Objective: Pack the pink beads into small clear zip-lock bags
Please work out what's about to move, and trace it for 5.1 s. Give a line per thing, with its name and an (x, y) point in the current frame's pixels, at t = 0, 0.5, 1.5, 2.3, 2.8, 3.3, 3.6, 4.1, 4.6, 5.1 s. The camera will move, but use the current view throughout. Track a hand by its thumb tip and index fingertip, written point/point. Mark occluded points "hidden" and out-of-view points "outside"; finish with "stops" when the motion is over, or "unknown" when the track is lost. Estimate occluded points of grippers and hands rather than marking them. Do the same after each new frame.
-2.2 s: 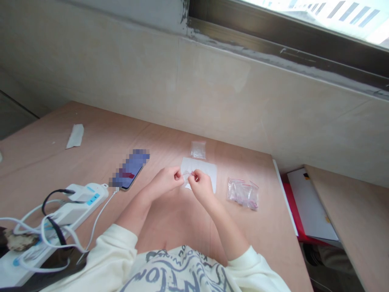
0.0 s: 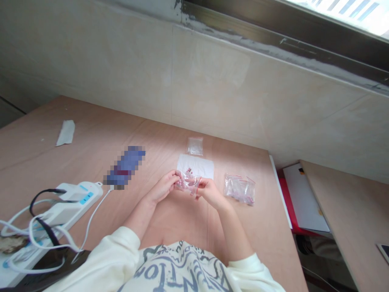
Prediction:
small clear zip-lock bag: (189, 186) (187, 183) (186, 171) (190, 176) (192, 179) (194, 177) (251, 191) (243, 189) stops
small clear zip-lock bag: hidden hidden hidden hidden hidden hidden hidden (196, 143) (199, 145) (200, 171)
left hand: (183, 177)/(181, 178) (182, 177)/(181, 176) (174, 172)/(174, 169) (186, 169)/(187, 168) (196, 176)/(194, 180) (194, 169)/(193, 172) (183, 168)/(182, 168) (176, 173)/(178, 174) (174, 169)/(177, 170) (188, 168)/(188, 169)
right hand: (190, 188)/(185, 181) (190, 184)/(188, 182) (203, 173)/(201, 173) (198, 171)/(197, 176) (196, 173)/(196, 176) (209, 171)/(206, 176) (265, 184)/(260, 187) (228, 161)/(227, 156) (204, 150)/(200, 149) (211, 169)/(212, 169)

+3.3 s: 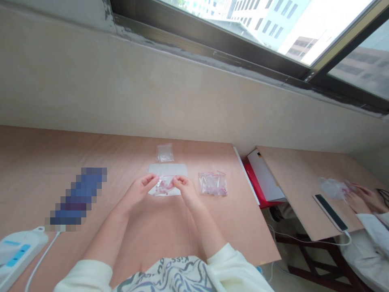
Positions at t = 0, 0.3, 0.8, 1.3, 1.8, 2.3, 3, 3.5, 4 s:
small clear zip-lock bag: (164, 186) (221, 183) (215, 183) stops
small clear zip-lock bag: hidden hidden (162, 150) (165, 151) (168, 178) (164, 180) (159, 187) (158, 185) (151, 185)
left hand: (161, 177)/(161, 180) (151, 179)/(151, 179) (145, 186)/(149, 187) (142, 183)/(146, 183) (155, 178)/(155, 180) (157, 177)/(154, 182) (156, 181)/(156, 187) (154, 186)/(162, 174) (156, 189)/(158, 175)
right hand: (176, 176)/(175, 181) (230, 174)/(227, 177) (196, 161)/(195, 157) (171, 156)/(168, 156) (180, 173)/(181, 173) (172, 172)/(172, 173) (164, 181)/(166, 184) (165, 182)/(166, 185) (176, 179)/(176, 177)

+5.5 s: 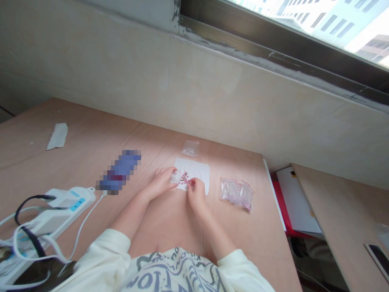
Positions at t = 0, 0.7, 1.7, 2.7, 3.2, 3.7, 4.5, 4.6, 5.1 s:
left hand: (177, 184)/(178, 172) (177, 184)/(177, 172) (179, 182)/(179, 172) (176, 181)/(176, 170) (178, 181)/(177, 170) (177, 180)/(176, 168) (183, 168)/(180, 161) (180, 168)/(180, 169) (179, 168)/(177, 171)
right hand: (190, 184)/(189, 182) (191, 180)/(188, 179) (186, 175)/(184, 175) (187, 174)/(183, 173) (184, 172)/(181, 172) (183, 173)/(184, 174) (180, 173)/(180, 173) (183, 174)/(182, 175) (185, 175)/(184, 177)

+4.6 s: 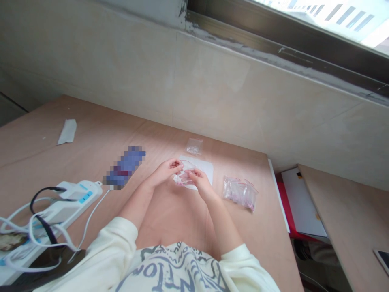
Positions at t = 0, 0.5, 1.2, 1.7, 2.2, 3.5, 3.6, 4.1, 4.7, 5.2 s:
small clear zip-lock bag: (184, 174) (184, 178) (186, 177) (187, 177) (187, 179) (192, 178) (192, 179) (246, 192) (237, 188) (237, 188)
left hand: (185, 166)/(184, 166) (184, 165)/(181, 168) (186, 164)/(181, 169) (186, 164)/(183, 169) (185, 166)/(182, 171) (192, 172)/(190, 174) (192, 171)/(191, 173) (177, 173)/(176, 175) (175, 175)/(174, 179) (174, 174)/(174, 179)
right hand: (187, 172)/(186, 173) (189, 173)/(188, 175) (194, 163)/(193, 167) (195, 163)/(195, 168) (194, 168)/(196, 170) (198, 173)/(196, 175) (204, 175)/(202, 178) (258, 194)/(264, 196) (215, 162)/(215, 157) (202, 151)/(199, 151)

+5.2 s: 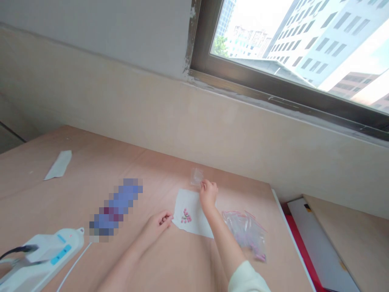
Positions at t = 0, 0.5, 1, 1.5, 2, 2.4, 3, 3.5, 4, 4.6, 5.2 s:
small clear zip-lock bag: (198, 178) (197, 213) (190, 223) (190, 221) (189, 220) (186, 221) (184, 218) (175, 216) (178, 213) stops
left hand: (173, 217)/(173, 222) (189, 219)/(187, 221) (193, 234)/(189, 238) (195, 229)/(192, 233) (188, 220)/(183, 224) (191, 228)/(194, 211) (187, 231)/(191, 209) (178, 227)/(177, 210) (181, 222)/(178, 208) stops
right hand: (204, 185)/(200, 185) (211, 216)/(212, 216) (192, 225)/(194, 230) (193, 222)/(195, 229) (198, 224)/(199, 232) (195, 231)/(196, 238) (196, 218)/(196, 226) (192, 221)/(191, 222) (187, 208)/(187, 208) (186, 207)/(185, 208) (186, 211)/(187, 212)

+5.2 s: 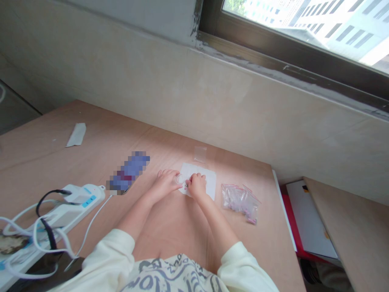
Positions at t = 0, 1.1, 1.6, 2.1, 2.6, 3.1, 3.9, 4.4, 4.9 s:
left hand: (182, 185)/(181, 176) (169, 177)/(173, 175) (170, 176)/(175, 176) (172, 177)/(177, 176) (171, 176)/(176, 176) (174, 177)/(178, 178) stops
right hand: (189, 180)/(189, 181) (192, 179)/(192, 179) (194, 180)/(192, 181) (194, 176)/(191, 175) (194, 181)/(192, 181) (199, 174)/(197, 177) (192, 186)/(192, 185) (198, 176)/(198, 177) (198, 178)/(196, 177)

